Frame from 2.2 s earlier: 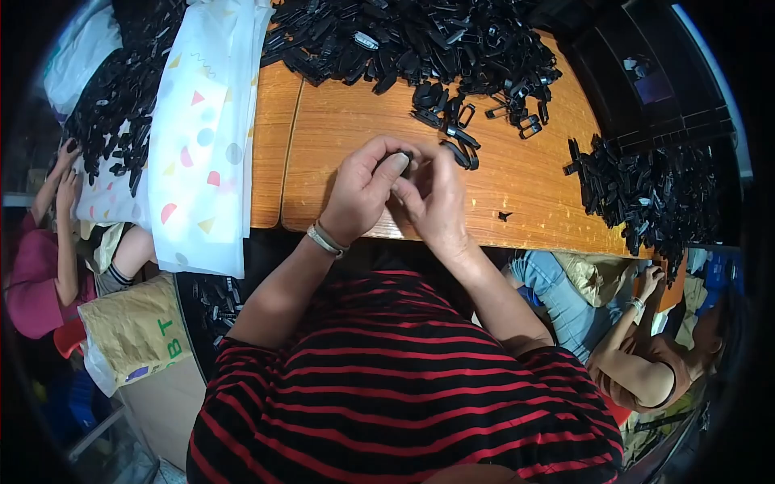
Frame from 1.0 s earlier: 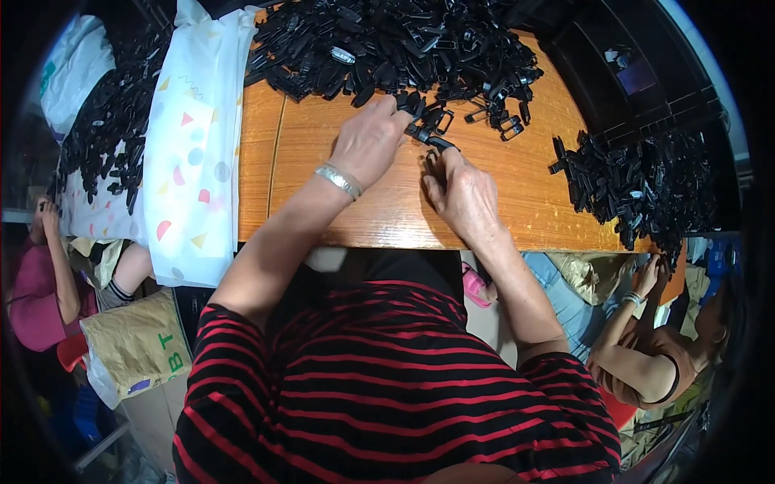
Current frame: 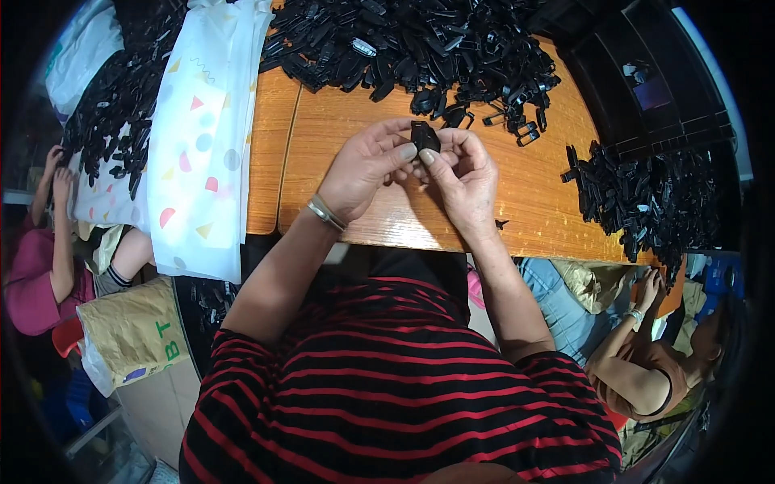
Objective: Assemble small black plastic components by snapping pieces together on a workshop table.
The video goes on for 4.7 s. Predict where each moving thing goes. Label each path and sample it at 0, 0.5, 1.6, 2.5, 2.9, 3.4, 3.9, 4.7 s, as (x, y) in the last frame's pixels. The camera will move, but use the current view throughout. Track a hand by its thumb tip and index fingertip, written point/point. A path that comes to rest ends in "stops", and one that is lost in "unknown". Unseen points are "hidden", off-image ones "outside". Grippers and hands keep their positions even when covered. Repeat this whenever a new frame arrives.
black plastic clip frame: (431, 140) (422, 152) (406, 167) hidden hidden hidden hidden hidden
black oval plastic piece: (420, 134) (408, 141) (400, 162) hidden hidden hidden hidden hidden
black oval plastic piece: (421, 103) (421, 103) (421, 103) (402, 111) (394, 114) (394, 124) (381, 118) (381, 142)
black plastic clip frame: hidden hidden hidden hidden (412, 146) (426, 166) (420, 167) (403, 151)
left hand: (412, 147)/(416, 131) (404, 149)/(412, 133) (399, 157)/(412, 154) (418, 112)/(418, 102) (392, 109)/(386, 104) (390, 130)/(385, 118) (387, 122)/(386, 108) (389, 143)/(395, 129)
right hand: (423, 152)/(432, 134) (415, 169)/(420, 150) (394, 183)/(417, 150) (435, 122)/(440, 109) (442, 151)/(431, 141) (427, 146)/(440, 137) (431, 134)/(443, 129) (390, 162)/(400, 141)

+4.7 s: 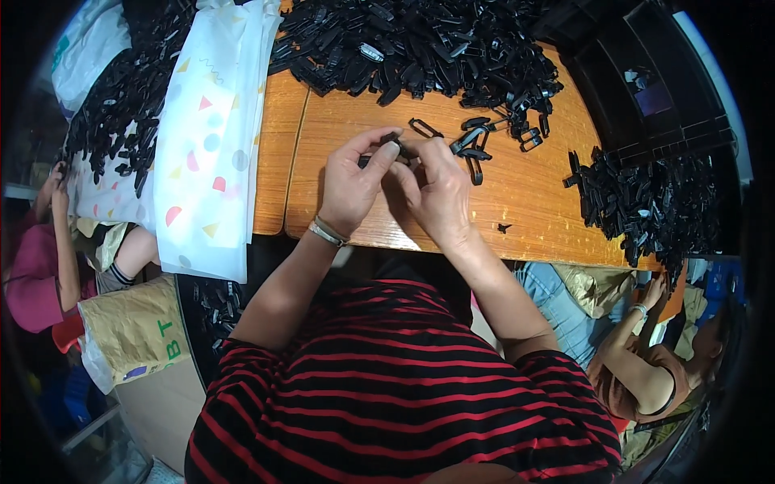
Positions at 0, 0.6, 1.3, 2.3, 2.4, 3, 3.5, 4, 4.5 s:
white patterned plastic sheet: (212, 143) (212, 143) (212, 143) (212, 143) (212, 143) (212, 143) (212, 143) (185, 147) (183, 142)
black plastic clip frame: hidden (438, 158) (407, 168) (384, 140) (384, 140) hidden hidden hidden hidden
left hand: (395, 146)/(401, 133) (260, 258)/(263, 260) (307, 81)/(314, 69) (364, 141)/(367, 116) (365, 142)/(368, 116) (364, 154)/(380, 160) (279, 123)/(283, 116) (243, 120)/(235, 114) (232, 122)/(222, 111)
right hand: (396, 165)/(406, 145) (395, 202)/(391, 183) (416, 175)/(417, 160) (380, 150)/(386, 135) (380, 151)/(386, 135) (357, 186)/(371, 154) (356, 181)/(362, 157) (294, 150)/(291, 139) (232, 165)/(219, 155)

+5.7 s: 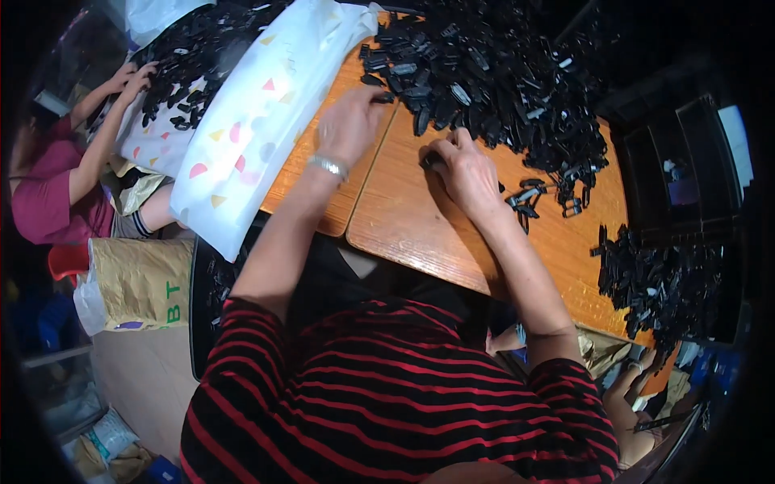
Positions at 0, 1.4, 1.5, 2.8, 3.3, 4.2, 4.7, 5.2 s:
black plastic clip frame: (431, 160) (441, 172) (440, 172) (420, 201) hidden hidden hidden hidden
black oval plastic piece: (381, 98) (428, 166) (427, 166) (416, 196) (440, 200) (414, 204) (421, 203) (427, 203)
left hand: (381, 108)/(379, 95) (425, 174)/(429, 158) (425, 175)/(428, 158) (411, 179)/(423, 192) (440, 182)/(445, 189) (421, 177)/(423, 186) (441, 173)/(441, 161) (425, 166)/(426, 149)
right hand: (439, 166)/(435, 152) (439, 183)/(442, 164) (439, 183)/(443, 164) (397, 212)/(415, 179) (418, 204)/(430, 176) (466, 219)/(470, 199) (492, 202)/(498, 195) (492, 188)/(505, 179)

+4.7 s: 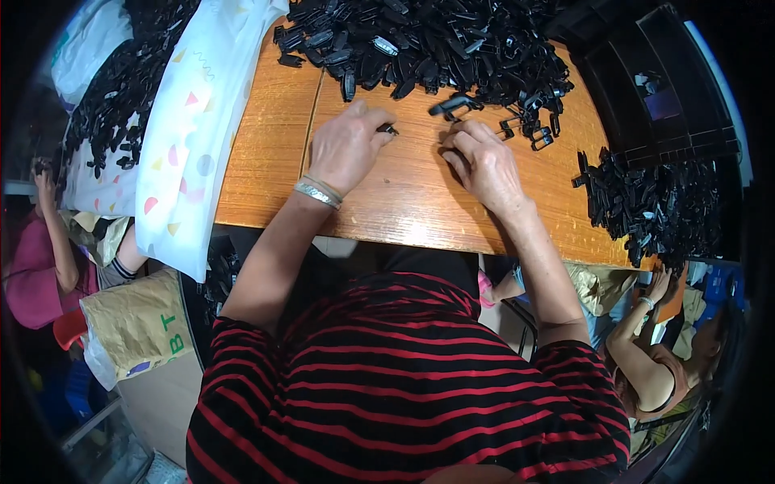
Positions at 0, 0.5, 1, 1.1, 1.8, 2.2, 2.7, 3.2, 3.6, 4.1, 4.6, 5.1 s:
black oval plastic piece: (359, 176) (367, 174) (375, 171) (374, 171) (359, 173) (349, 158) (349, 159) (350, 204) hidden hidden hidden hidden
black oval plastic piece: (385, 128) (369, 125) (393, 132) (396, 134) (384, 136) (383, 137) (385, 138) (368, 165) (312, 214) hidden hidden hidden
black plastic clip frame: hidden (455, 130) (410, 123) (412, 128) (405, 134) (398, 142) (399, 141) (376, 170) hidden hidden hidden hidden
black oval plastic piece: hidden hidden hidden hidden hidden hidden hidden (347, 86) (347, 86) (347, 86) (348, 79) (361, 109)
black plastic clip frame: hidden hidden hidden hidden hidden hidden hidden (454, 110) (454, 110) (453, 109) (417, 144) (409, 146)
left hand: (386, 135)/(384, 122) (368, 132)/(365, 114) (388, 135)/(393, 127) (390, 138)/(396, 131) (380, 140)/(382, 123) (378, 146)/(382, 126) (377, 147)/(383, 126) (363, 159)/(378, 149) (296, 190)/(317, 201) (292, 247)/(293, 242) (355, 86)/(339, 82) (365, 113)/(363, 101)
right hand: (450, 153)/(454, 143) (447, 137)/(460, 125) (407, 139)/(413, 110) (402, 141)/(409, 112) (402, 145)/(403, 129) (397, 148)/(399, 130) (395, 151)/(397, 135) (370, 181)/(385, 148) (323, 215)/(324, 184) (456, 117)/(456, 106) (410, 151)/(420, 132) (418, 154)/(420, 140)

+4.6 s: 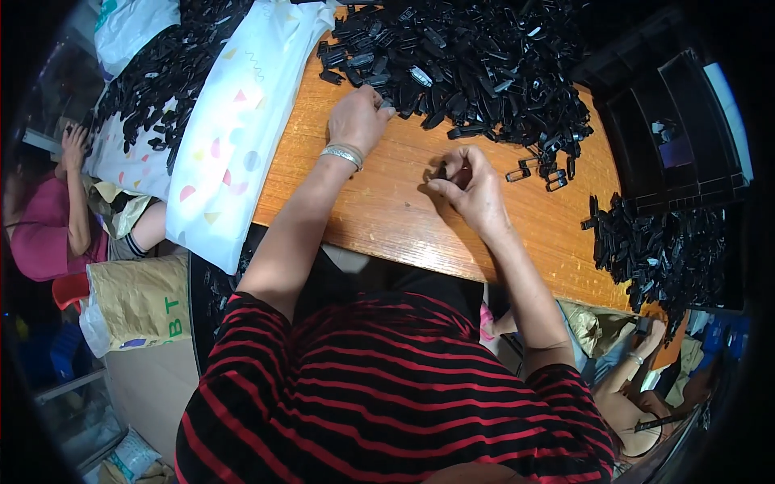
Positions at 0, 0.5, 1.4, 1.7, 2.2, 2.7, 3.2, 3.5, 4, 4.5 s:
black oval plastic piece: (384, 103) (394, 133) (396, 157) (400, 174) hidden hidden hidden hidden hidden hidden
black plastic clip frame: (441, 173) (433, 173) (411, 169) (405, 179) hidden hidden hidden hidden hidden hidden
black oval plastic piece: hidden hidden (400, 115) (400, 115) (399, 110) (410, 135) (432, 141) (431, 138) (434, 145) (411, 163)
black plastic clip frame: hidden hidden (466, 131) (466, 131) (461, 134) (468, 155) (456, 152) (467, 154) (450, 149) (425, 174)
left hand: (389, 109)/(374, 103) (396, 137)/(395, 125) (402, 162)/(409, 149) (396, 154)/(408, 171) (409, 113)/(399, 105) (404, 139)/(408, 125) (429, 150)/(428, 136) (430, 146)/(425, 131) (430, 148)/(431, 135) (415, 168)/(419, 151)
right hand: (433, 179)/(444, 161) (440, 183)/(444, 169) (403, 178)/(418, 155) (384, 189)/(408, 168) (477, 137)/(480, 128) (474, 173)/(487, 167) (472, 164)/(478, 161) (470, 162)/(474, 160) (444, 161)/(452, 146) (417, 185)/(433, 164)

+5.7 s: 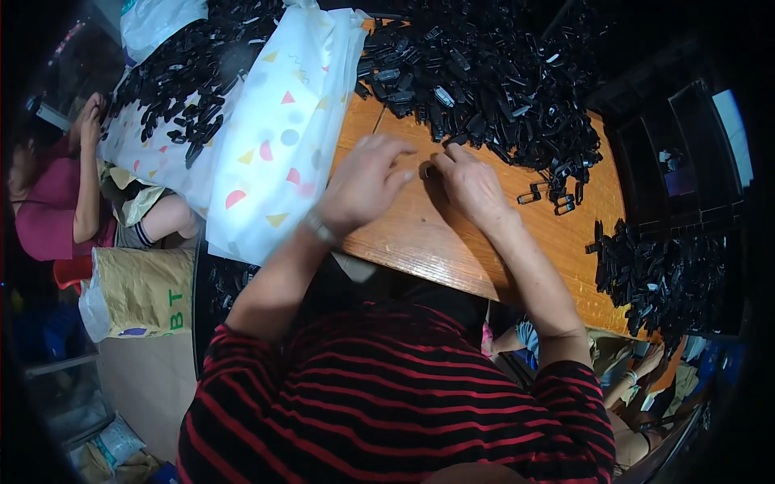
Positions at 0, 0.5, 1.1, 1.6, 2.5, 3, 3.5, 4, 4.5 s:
white patterned plastic sheet: (288, 137) (248, 131) (235, 124) (246, 133) stops
black plastic clip frame: (430, 171) (455, 185) (447, 185) (438, 186) (438, 185) (435, 181) (446, 159) (429, 174) (423, 181)
black oval plastic piece: hidden hidden hidden hidden (346, 64) (375, 85) (425, 151) (416, 169) (408, 174)
left hand: (403, 177)/(400, 156) (277, 140)/(276, 110) (267, 149)/(262, 116) (374, 63)/(355, 46) (386, 76)/(379, 60) (378, 88)/(377, 78) (410, 144)/(412, 136) (409, 177)/(414, 158) (403, 182)/(409, 156)
right hand: (442, 175)/(434, 161) (448, 185)/(452, 167) (452, 191)/(458, 178) (445, 193)/(449, 182) (443, 194)/(450, 183) (441, 191)/(449, 178) (450, 167)/(453, 148) (427, 186)/(433, 171) (423, 193)/(429, 177)

